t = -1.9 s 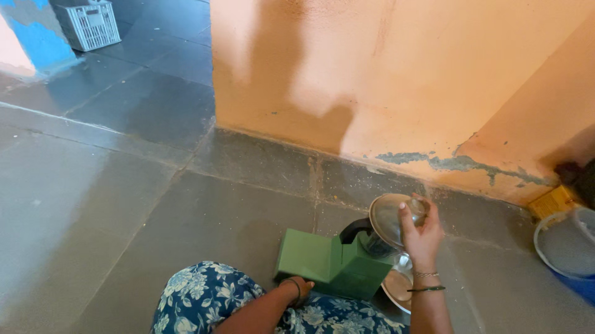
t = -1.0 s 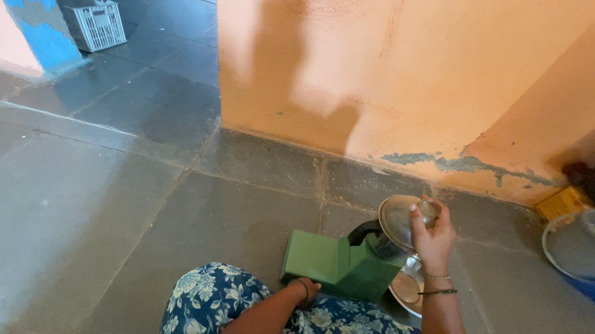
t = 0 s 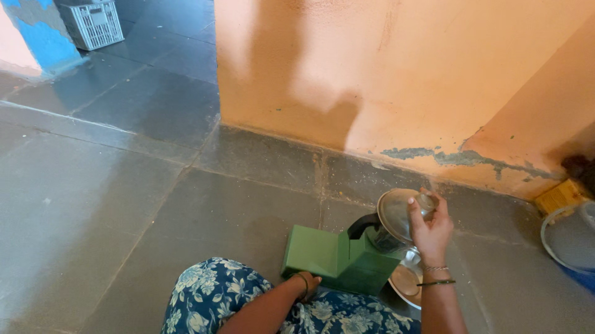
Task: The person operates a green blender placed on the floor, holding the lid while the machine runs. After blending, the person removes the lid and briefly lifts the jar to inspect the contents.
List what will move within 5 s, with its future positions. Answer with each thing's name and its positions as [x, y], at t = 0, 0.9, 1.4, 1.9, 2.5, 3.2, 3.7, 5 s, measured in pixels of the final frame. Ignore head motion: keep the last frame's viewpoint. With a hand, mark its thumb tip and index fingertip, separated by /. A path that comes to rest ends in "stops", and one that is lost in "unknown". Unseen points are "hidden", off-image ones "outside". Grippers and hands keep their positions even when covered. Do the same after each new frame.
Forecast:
left hand: [324, 278]/[308, 291] [319, 280]/[306, 288] [319, 279]/[306, 285] [320, 279]/[307, 286] [319, 279]/[307, 287] [320, 281]/[304, 285] [320, 281]/[305, 288] [301, 296]/[305, 289]

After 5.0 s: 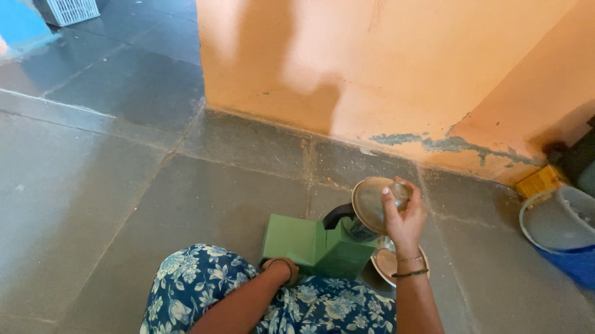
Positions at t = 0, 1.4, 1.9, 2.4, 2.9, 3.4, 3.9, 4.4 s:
left hand: [287, 282]/[292, 275] [292, 278]/[294, 271] [290, 280]/[296, 270] [291, 281]/[295, 271] [292, 280]/[295, 270] [291, 282]/[297, 270] [299, 270]/[291, 269] [290, 282]/[298, 270]

